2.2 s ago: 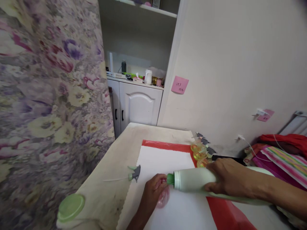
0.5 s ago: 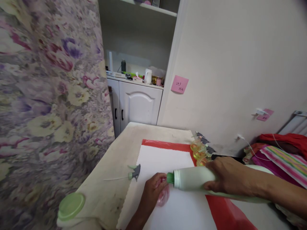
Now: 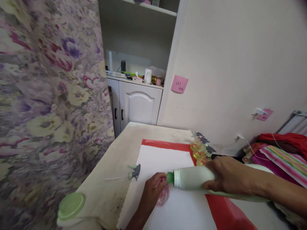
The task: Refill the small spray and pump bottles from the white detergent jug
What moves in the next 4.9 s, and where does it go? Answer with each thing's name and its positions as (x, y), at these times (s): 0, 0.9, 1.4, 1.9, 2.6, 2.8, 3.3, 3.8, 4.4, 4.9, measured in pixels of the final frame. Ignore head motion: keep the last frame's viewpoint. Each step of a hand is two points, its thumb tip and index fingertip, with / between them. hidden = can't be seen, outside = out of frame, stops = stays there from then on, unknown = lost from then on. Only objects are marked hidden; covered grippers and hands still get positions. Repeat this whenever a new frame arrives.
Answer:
white detergent jug with green spout: (208, 180) (208, 180) (208, 180) (208, 180) (208, 179) (208, 179) (208, 179) (208, 179) (211, 186) (198, 170)
right hand: (207, 185)/(213, 180) (207, 184)/(212, 180) (207, 185)/(212, 180) (207, 185)/(212, 181) (208, 185)/(213, 180) (207, 185)/(213, 180) (207, 185)/(211, 179) (206, 185)/(210, 178) (210, 191)/(215, 189) (208, 159)/(216, 173)

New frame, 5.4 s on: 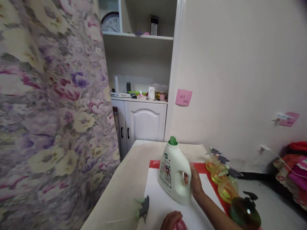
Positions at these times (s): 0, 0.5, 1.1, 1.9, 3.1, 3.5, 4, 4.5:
gray and green trigger spray head with tube: (143, 209) (143, 209) (143, 209) (145, 210) (190, 205) (203, 223) (202, 223) (197, 218)
right hand: (193, 163)/(188, 179) (199, 187)/(197, 186) outside/(205, 229) outside/(196, 224) unknown

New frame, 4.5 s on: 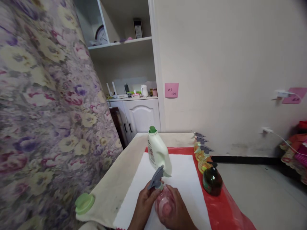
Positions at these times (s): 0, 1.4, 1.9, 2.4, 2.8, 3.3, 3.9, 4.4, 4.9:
gray and green trigger spray head with tube: (157, 178) (160, 179) (161, 179) (165, 185) (166, 188) (163, 190) stops
left hand: (160, 189)/(162, 180) (163, 189)/(164, 183) (161, 189)/(164, 182) (164, 194)/(166, 185) (167, 194)/(167, 189) (165, 195)/(167, 187) (166, 198)/(163, 185) (169, 205)/(165, 190) (168, 207)/(167, 191)
right hand: (164, 213)/(167, 187) (167, 223)/(168, 195) (168, 223)/(166, 192) (162, 219)/(163, 190) (162, 219)/(163, 191) (162, 220)/(163, 189) (165, 223)/(165, 189) (170, 221)/(169, 186) (163, 198)/(160, 188)

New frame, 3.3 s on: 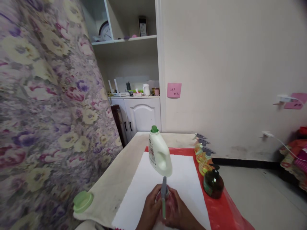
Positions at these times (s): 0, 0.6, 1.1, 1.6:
left hand: (167, 196)/(169, 187) (167, 199)/(164, 185) (170, 206)/(166, 191) (169, 208)/(168, 192)
right hand: (163, 221)/(164, 190) (166, 224)/(166, 189) (171, 222)/(170, 186) (164, 199)/(161, 188)

